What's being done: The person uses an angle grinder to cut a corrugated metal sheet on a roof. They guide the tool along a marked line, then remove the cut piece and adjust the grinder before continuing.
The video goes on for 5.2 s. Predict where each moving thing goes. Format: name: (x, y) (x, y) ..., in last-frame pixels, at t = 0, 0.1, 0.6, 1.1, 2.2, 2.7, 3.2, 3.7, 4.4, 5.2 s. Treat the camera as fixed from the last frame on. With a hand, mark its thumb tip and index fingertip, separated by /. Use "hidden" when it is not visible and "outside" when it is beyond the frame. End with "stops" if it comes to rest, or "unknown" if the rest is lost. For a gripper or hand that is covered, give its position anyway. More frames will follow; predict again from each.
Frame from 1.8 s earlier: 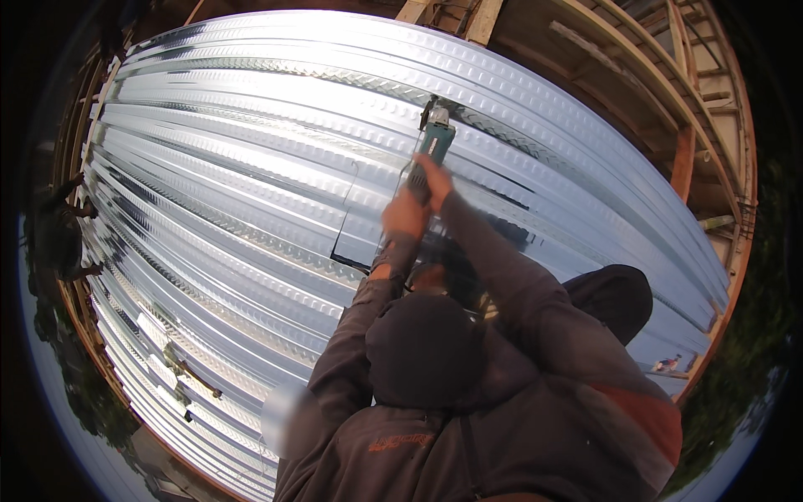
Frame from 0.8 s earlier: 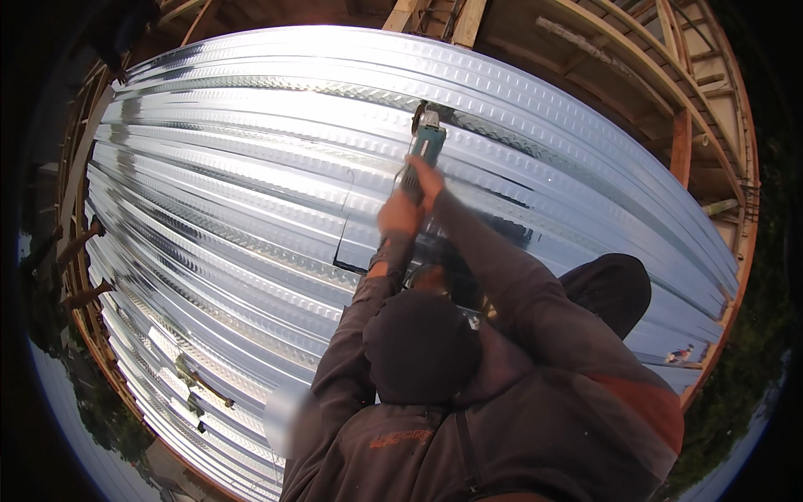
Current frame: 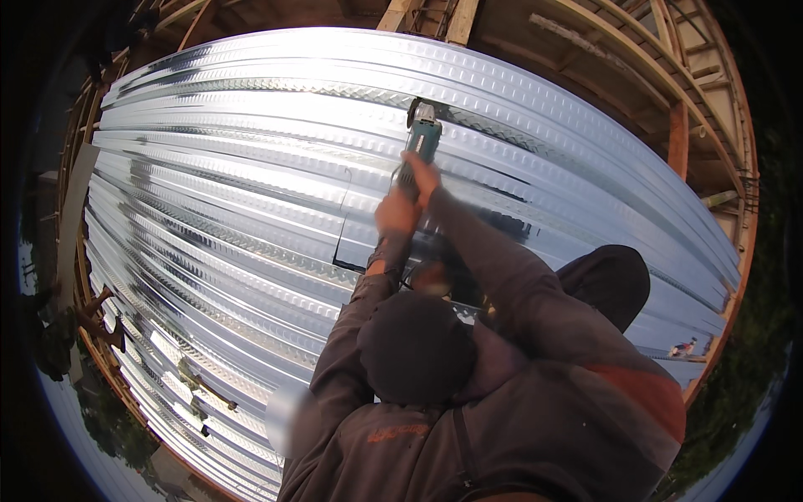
teal angle grinder: (422, 139) (421, 139) (424, 128) (428, 114) (441, 75) (438, 83) (432, 98) (424, 129) (489, 52) (494, 55)
left hand: (424, 200)/(400, 198) (423, 199)/(399, 198) (421, 189)/(398, 187) (426, 174)/(403, 172) (438, 128)/(419, 128) (432, 136)/(417, 136) (424, 154)/(408, 154) (421, 192)/(398, 189) (478, 123)/(456, 107) (487, 109)/(461, 100)
right hand: (405, 151)/(407, 156) (405, 151)/(408, 155) (406, 138)/(407, 143) (410, 124)/(411, 132) (423, 82)/(423, 90) (420, 88)/(420, 98) (414, 103)/(415, 111) (403, 141)/(406, 145) (473, 59)/(471, 68) (473, 63)/(470, 73)

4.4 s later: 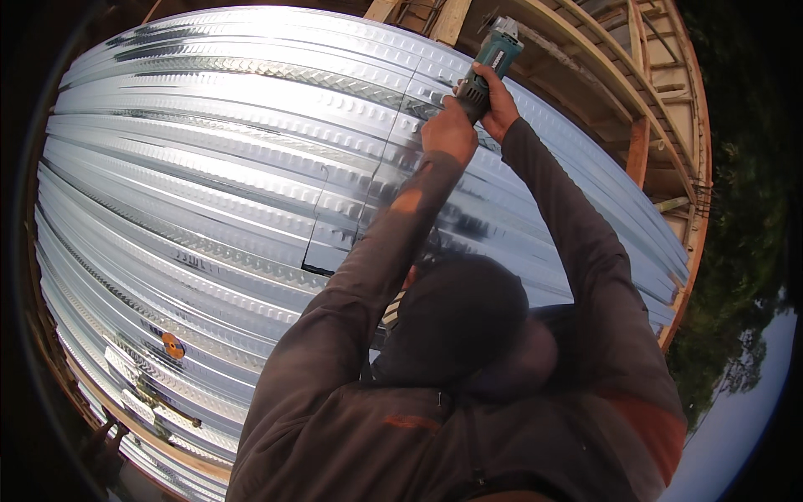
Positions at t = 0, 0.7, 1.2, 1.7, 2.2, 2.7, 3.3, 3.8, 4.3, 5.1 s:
teal angle grinder: (493, 60) (492, 63) (450, 54) (442, 56) stops
left hand: (470, 129)/(449, 110) (480, 116)/(454, 103) (449, 103)/(424, 99) (442, 101)/(421, 100) (440, 98)/(422, 98) (441, 99)/(422, 97) (437, 97)/(420, 98) (435, 90)/(419, 92) (436, 89)/(420, 91) (449, 74)/(432, 78)
right hand: (476, 65)/(469, 73) (471, 68)/(464, 76) (433, 63)/(429, 76) (426, 65)/(422, 79) (428, 66)/(424, 79) (426, 65)/(420, 78) (421, 63)/(413, 81) (423, 65)/(417, 84) (422, 62)/(417, 81) (430, 55)/(425, 76)

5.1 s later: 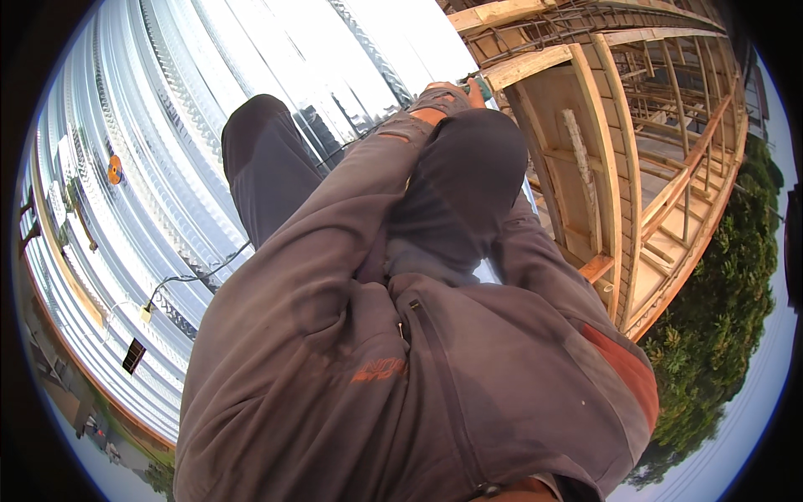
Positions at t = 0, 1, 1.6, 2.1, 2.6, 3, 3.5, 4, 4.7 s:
teal angle grinder: (477, 89) (460, 88) (429, 98) (428, 111) (457, 99) (466, 98) (471, 96) stops
left hand: (466, 111)/(452, 104) (402, 129)/(391, 117) (323, 151)/(309, 141) (348, 157)/(330, 148) (410, 127)/(396, 114) (427, 125)/(415, 118) (439, 122)/(428, 117) (445, 120)/(433, 116) (450, 118)/(436, 107)
right hand: (469, 84)/(454, 95) (437, 68)/(435, 85) (405, 96)/(385, 99) (410, 107)/(393, 111) (441, 92)/(428, 96) (453, 91)/(435, 96) (460, 86)/(439, 95) stops

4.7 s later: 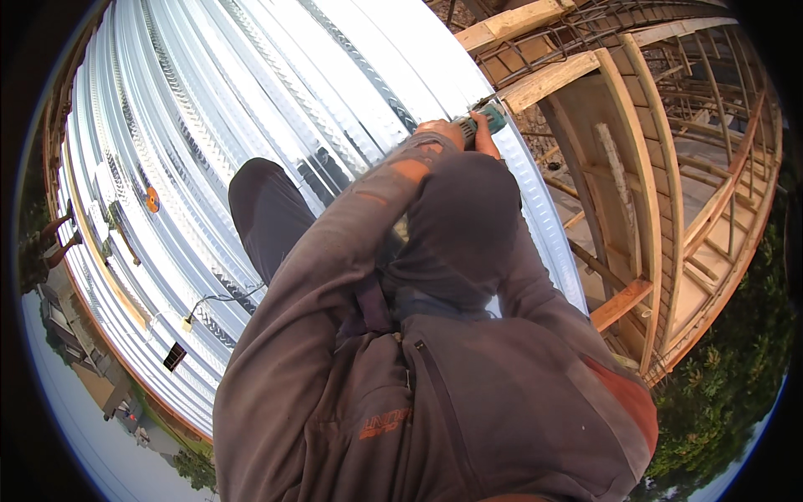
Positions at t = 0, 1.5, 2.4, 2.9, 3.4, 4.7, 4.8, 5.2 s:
teal angle grinder: (489, 119) (490, 116) (447, 105) (460, 87) (435, 49) (257, 131) (258, 141) (277, 167)
left hand: (463, 152)/(449, 139) (468, 145)/(457, 134) (400, 142)/(379, 124) (421, 127)/(391, 107) (412, 117)/(394, 106) (181, 202)/(163, 210) (175, 197)/(153, 203) (171, 195)/(163, 196)
right hand: (474, 109)/(458, 120) (487, 97)/(465, 108) (418, 90)/(406, 98) (431, 77)/(422, 89) (434, 70)/(416, 69) (263, 142)/(277, 135) (263, 153)/(278, 143) (277, 185)/(298, 171)

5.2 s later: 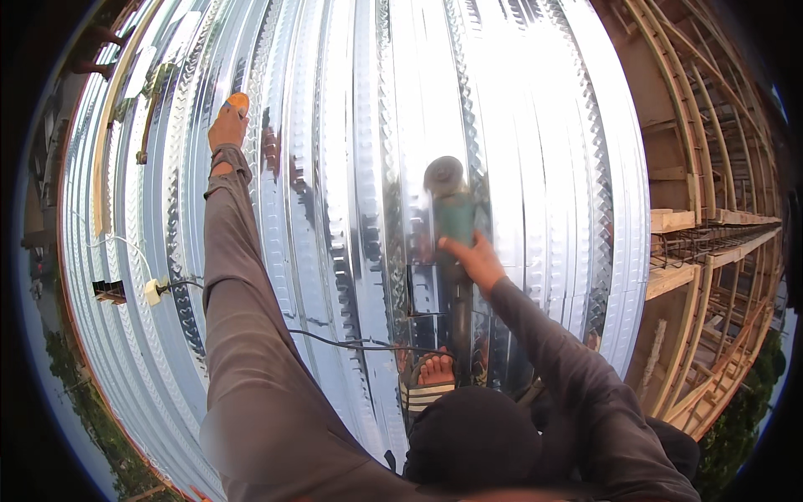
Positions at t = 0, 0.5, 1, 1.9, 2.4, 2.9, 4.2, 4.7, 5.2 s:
teal angle grinder: (454, 218) (446, 234) (469, 263) (469, 263) (469, 263) (469, 263) (637, 245) (668, 357) (666, 346)
orange cutting disc: (237, 104) (311, 240) (318, 259) (323, 256) (326, 254) (332, 252) (357, 265) stops
left hand: (244, 121)/(233, 113) (323, 257)/(314, 244) (330, 263)/(319, 252) (324, 264)/(312, 253) (318, 265)/(309, 255) (330, 263)/(320, 247) (556, 292)/(554, 276) (563, 431)/(541, 407) (601, 433)/(587, 407)
right hand: (444, 240)/(457, 235) (441, 268)/(468, 236) (727, 427)/(690, 451) unknown

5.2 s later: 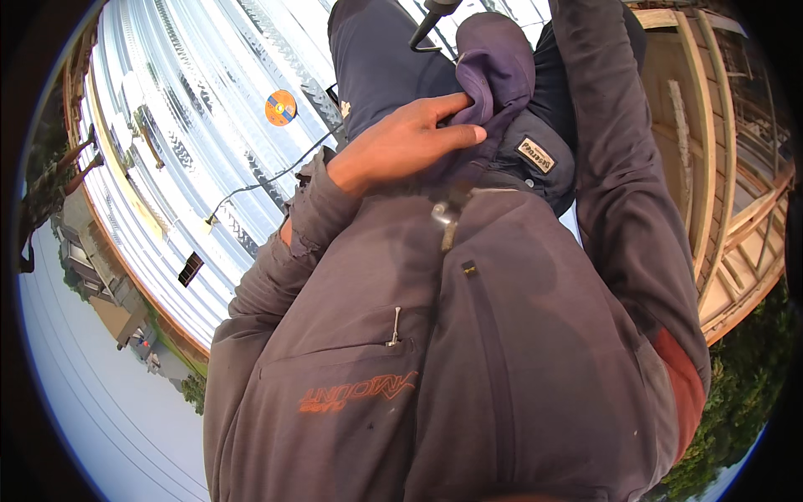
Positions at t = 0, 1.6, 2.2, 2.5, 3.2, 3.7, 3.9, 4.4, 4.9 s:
teal angle grinder: (442, 5) outside outside outside outside outside outside outside (390, 3)

